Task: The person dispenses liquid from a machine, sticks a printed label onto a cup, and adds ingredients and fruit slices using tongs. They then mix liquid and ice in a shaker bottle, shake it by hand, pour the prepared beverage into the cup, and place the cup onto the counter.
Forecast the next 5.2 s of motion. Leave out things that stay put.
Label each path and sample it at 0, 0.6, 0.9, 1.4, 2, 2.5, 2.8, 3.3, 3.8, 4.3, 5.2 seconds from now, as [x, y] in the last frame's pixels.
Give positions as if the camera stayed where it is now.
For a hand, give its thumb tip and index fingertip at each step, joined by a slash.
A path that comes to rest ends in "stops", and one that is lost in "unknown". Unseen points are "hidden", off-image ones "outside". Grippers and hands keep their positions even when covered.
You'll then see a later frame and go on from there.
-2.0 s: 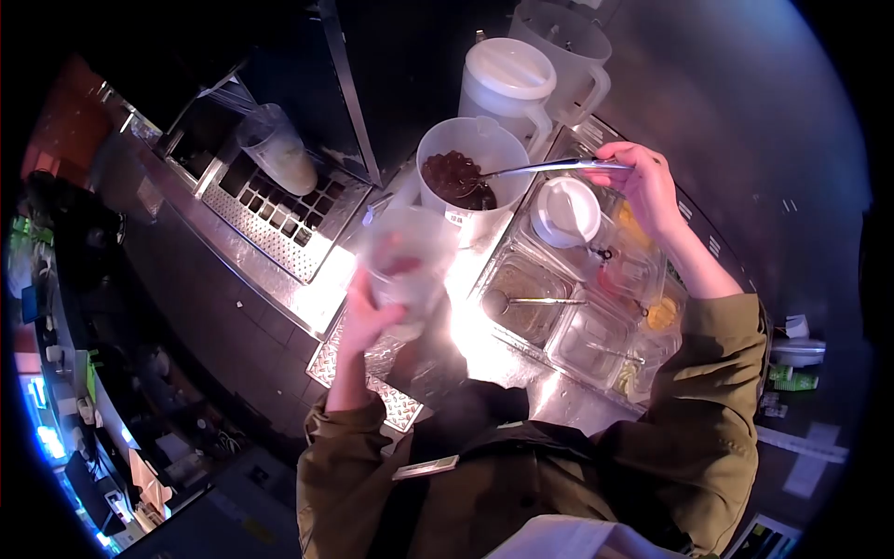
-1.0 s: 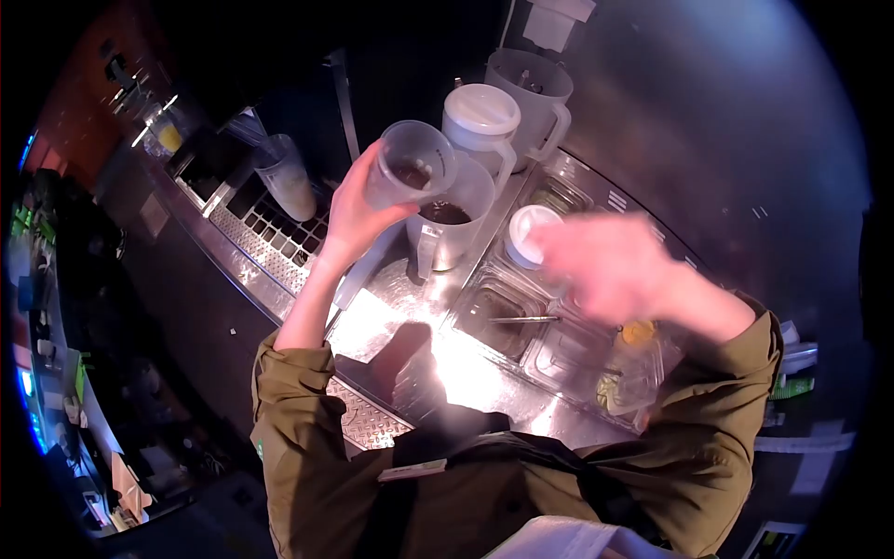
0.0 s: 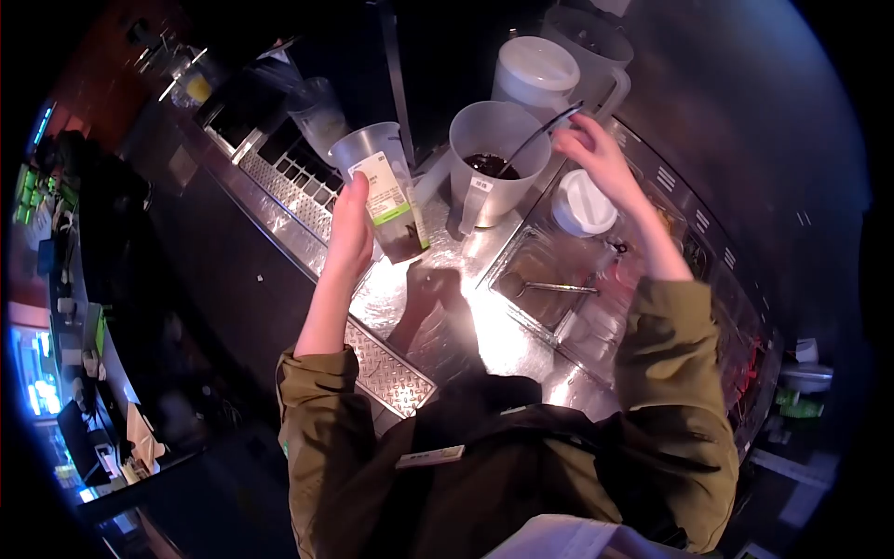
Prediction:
clear labeled plastic cup for fruit: [383, 193] [383, 238] [405, 278] [377, 296] [530, 308] [640, 323] [642, 325] [652, 309] [657, 311] [651, 312] [648, 318]
long metal ladle: [534, 137] [563, 127] stops
round white pitcher lid: [585, 203] [628, 123] [499, 129] stops
clear square container lid: hidden hidden hidden [588, 235] [651, 265] stops
clear square container lid: hidden hidden hidden [672, 362] [682, 363] [729, 360] [756, 350] stops
clear square container lid: hidden hidden hidden [674, 313] [674, 313] [674, 313] [674, 313] [710, 287] stops
metal tongs: hidden hidden hidden hidden hidden [643, 378] [643, 378] [643, 378] [642, 374] [677, 325] [680, 318]
left hand: [355, 175]/[374, 169] [370, 224]/[374, 209] [388, 273]/[385, 254] [365, 304]/[359, 279] [530, 318]/[511, 280] [649, 334]/[623, 300] [651, 331]/[628, 304] [666, 322]/[635, 283] [667, 327]/[645, 282] [651, 328]/[648, 284] [651, 335]/[645, 291]
right hand: [563, 145]/[563, 139] [616, 188]/[625, 168] [504, 168]/[507, 157] [576, 228]/[576, 224] [649, 339]/[649, 334] [706, 362]/[705, 352] [708, 333]/[708, 329] [708, 297]/[709, 294] [649, 392]/[653, 381] [684, 327]/[686, 341] [689, 329]/[690, 338]

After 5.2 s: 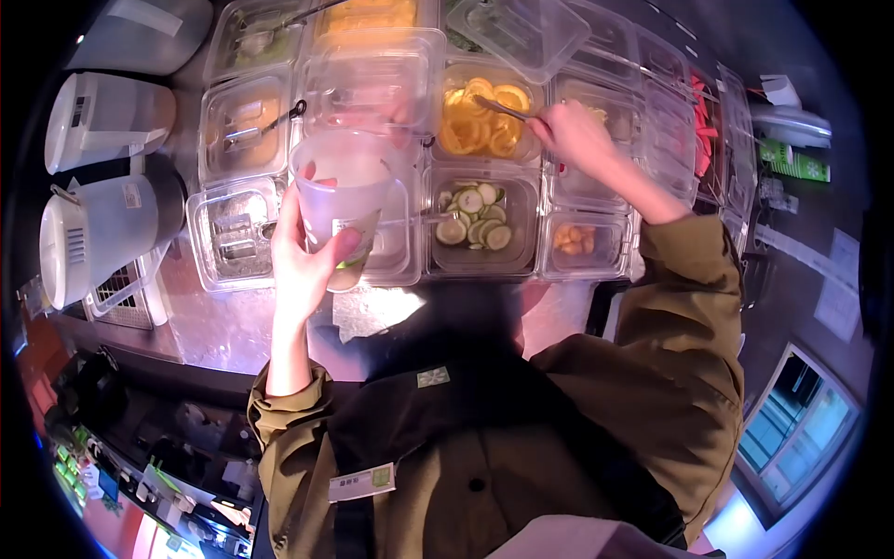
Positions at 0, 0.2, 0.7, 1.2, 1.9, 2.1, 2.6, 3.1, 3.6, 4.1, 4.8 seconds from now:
clear labeled plastic cup for fruit: [342, 207] [357, 204] [464, 135] [443, 161] [373, 194] [368, 198] [365, 215] [448, 177] [329, 235] [367, 301] [458, 299]
metal tongs: [508, 110] [525, 126] [610, 126] [588, 200] [522, 110] [542, 102] [537, 99] [577, 213] [553, 222] [500, 207] [636, 137]
left hand: [360, 234]/[314, 167] [373, 226]/[332, 157] [482, 197]/[425, 108] [463, 205]/[391, 128] [397, 237]/[320, 173] [400, 240]/[322, 176] [404, 259]/[326, 190] [475, 245]/[418, 162] [393, 273]/[286, 230] [396, 337]/[325, 282] [481, 324]/[430, 258]
right hand: [528, 123]/[543, 133] [545, 144]/[559, 149] [677, 181]/[692, 157] [710, 300]/[724, 255] [542, 129]/[543, 124] [576, 140]/[578, 134] [569, 123]/[572, 121] [691, 290]/[708, 273] [601, 265]/[611, 256] [535, 242]/[536, 235] [653, 202]/[670, 177]

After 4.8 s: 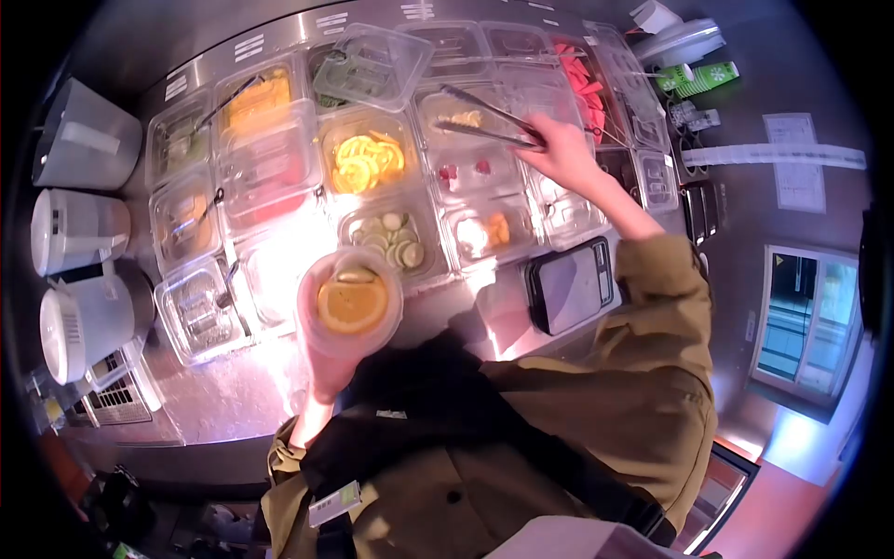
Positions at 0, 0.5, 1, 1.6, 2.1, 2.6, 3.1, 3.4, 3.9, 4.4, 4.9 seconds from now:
clear labeled plastic cup for fruit: [351, 300] [331, 246] [369, 200] [386, 185] [405, 183] [396, 191] [241, 320] [211, 342] [212, 353] [204, 358] [188, 359]
clear square container lid: [265, 157] [265, 157] [265, 157] [265, 157] [265, 157] [265, 157] [265, 157] [265, 157] [265, 157] [265, 157] [347, 74]
clear square container lid: [373, 67] [373, 67] [373, 67] [373, 67] [373, 67] [373, 67] [370, 68] [381, 74] [367, 145] stops
small clear container lid: [461, 117] [478, 164] [470, 183] [470, 183] [470, 183] [470, 183] [470, 183] [470, 183] [477, 182] [463, 119] [463, 119]
metal tongs: [492, 117] [487, 113] [483, 109] [474, 108] [496, 105] [467, 142] [387, 174] stops
left hand: [383, 319]/[314, 271] [371, 269]/[295, 219] [394, 238]/[328, 176] [412, 220]/[361, 170] [423, 221]/[375, 175] [417, 228]/[360, 177] [285, 331]/[208, 318] [242, 347]/[177, 347] [232, 360]/[178, 357] [231, 366]/[177, 369] [204, 363]/[162, 371]
right hand: [512, 163]/[521, 135] [493, 187]/[490, 173] [508, 109]/[512, 98] [496, 101]/[499, 95] [516, 100]/[518, 94] [513, 150]/[505, 127] [368, 85]/[379, 72] [377, 84]/[378, 74] [486, 170]/[483, 158] [350, 131]/[343, 121] [341, 78]/[343, 74]

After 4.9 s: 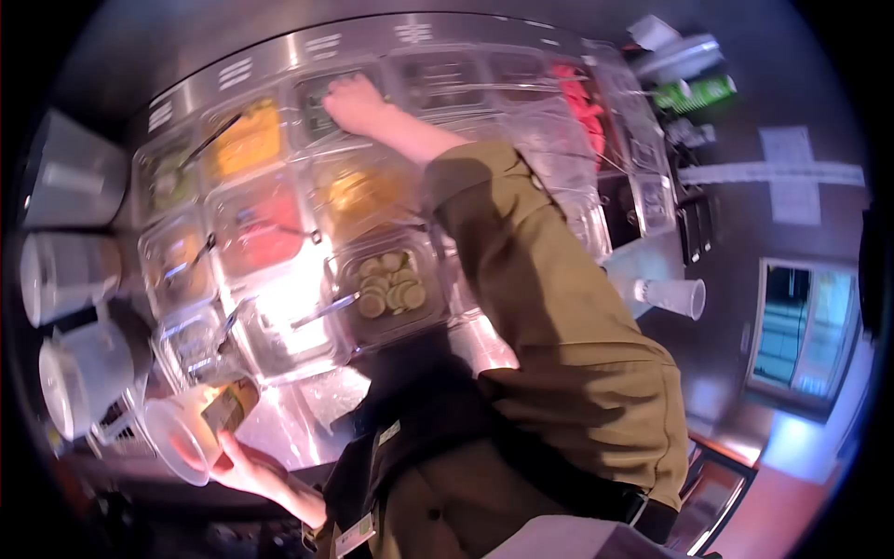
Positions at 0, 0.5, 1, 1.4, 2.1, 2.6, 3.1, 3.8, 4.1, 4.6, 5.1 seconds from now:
clear labeled plastic cup for fruit: [198, 425] [222, 416] [258, 457] [263, 433] [335, 469] [319, 554] outside hidden hidden hidden hidden
clear square container lid: [548, 143] [553, 154] [496, 264] [395, 303] [443, 311] hidden hidden hidden hidden hidden hidden
clear labeled plastic cup with snowflake logo: [673, 296] [673, 296] hidden hidden [714, 299] [658, 482] outside hidden hidden hidden hidden
left hand: [217, 430]/[172, 436] [242, 424]/[186, 424] [281, 460]/[218, 456] [269, 444]/[259, 445] [350, 489]/[316, 479] [329, 554]/[298, 556] outside unknown
right hand: [334, 111]/[336, 106] [558, 142]/[554, 137] [522, 236]/[519, 227] [405, 298]/[402, 277] [700, 298]/[699, 281] [645, 364]/[575, 418] outside unknown

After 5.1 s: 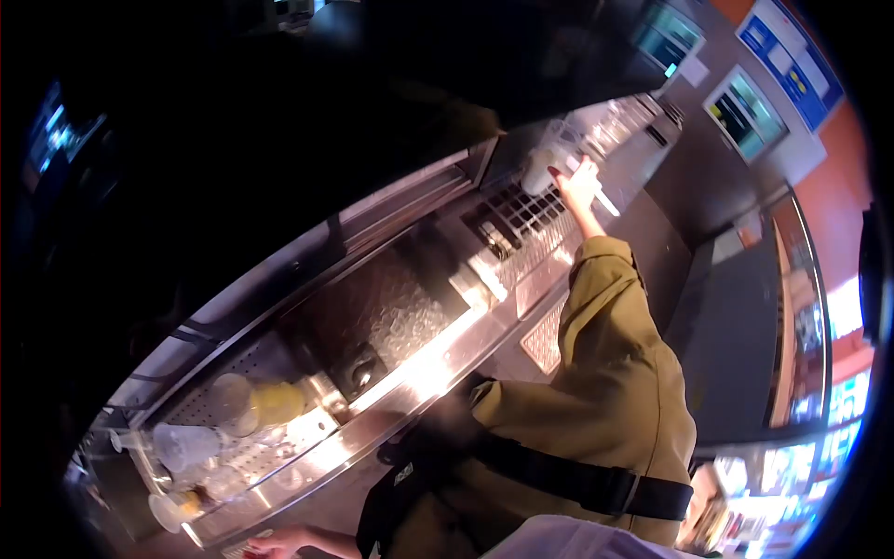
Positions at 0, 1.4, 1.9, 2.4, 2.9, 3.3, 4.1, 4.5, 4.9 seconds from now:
clear shaker with pale drink: [549, 161] [246, 513] [229, 490] stops
clear shaker with yellow juice: [257, 404] [257, 404] [257, 404] [235, 365] [223, 387] stops
metal ice scoop: [363, 372] [368, 371] [378, 330] [410, 320] [420, 326] [367, 308] [279, 297] [407, 334] [403, 318]
left hand: [236, 525]/[235, 552] [266, 488]/[241, 546] [242, 476]/[216, 525] [254, 382]/[197, 380] [221, 383]/[165, 359] [189, 349]/[167, 346] [153, 385]/[154, 364] [182, 525]/[172, 517] [178, 507]/[175, 498]
right hand: [549, 169]/[582, 156] [356, 380]/[363, 379] [393, 315]/[386, 316] [408, 307]/[408, 300] [412, 312]/[411, 311] [375, 284]/[382, 288] [301, 281]/[315, 283] [412, 326]/[413, 321] [410, 300]/[409, 303]

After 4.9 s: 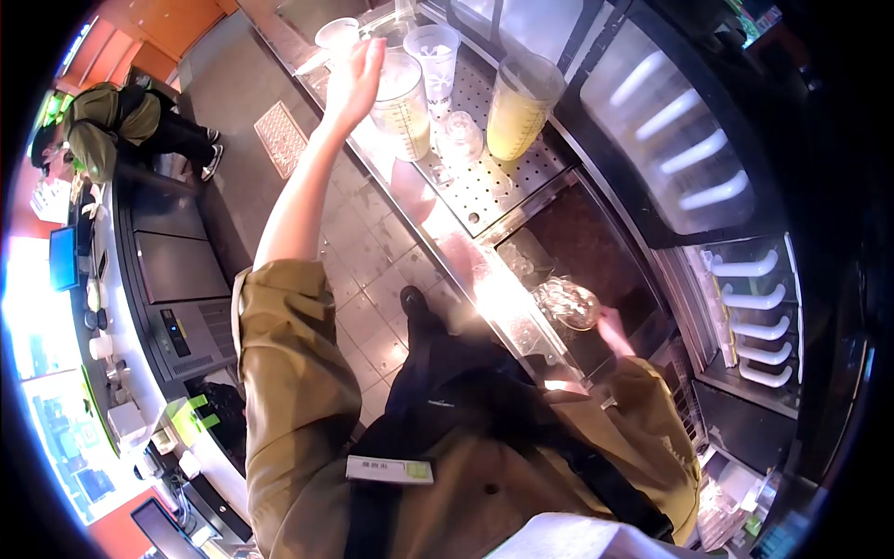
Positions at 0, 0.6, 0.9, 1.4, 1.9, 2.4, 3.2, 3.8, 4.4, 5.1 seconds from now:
metal ice scoop: [568, 303] [510, 139] [449, 87] [465, 91] [588, 257] [580, 235] [559, 182] [464, 96] [557, 274] hidden
left hand: [378, 43]/[381, 43] [379, 41]/[405, 48] [376, 47]/[404, 43] [378, 45]/[407, 42] [316, 54]/[342, 44] [275, 102]/[283, 93] [361, 86]/[354, 44] [377, 104]/[363, 45] [377, 105]/[364, 81] [381, 115]/[350, 53]
right hand: [593, 313]/[589, 311] [555, 156]/[561, 171] [496, 85]/[522, 99] [510, 89]/[525, 115] [603, 275]/[611, 287] [553, 244]/[557, 246] [597, 210]/[590, 219] [506, 91]/[517, 118] [584, 285]/[589, 293] [448, 137]/[462, 114]

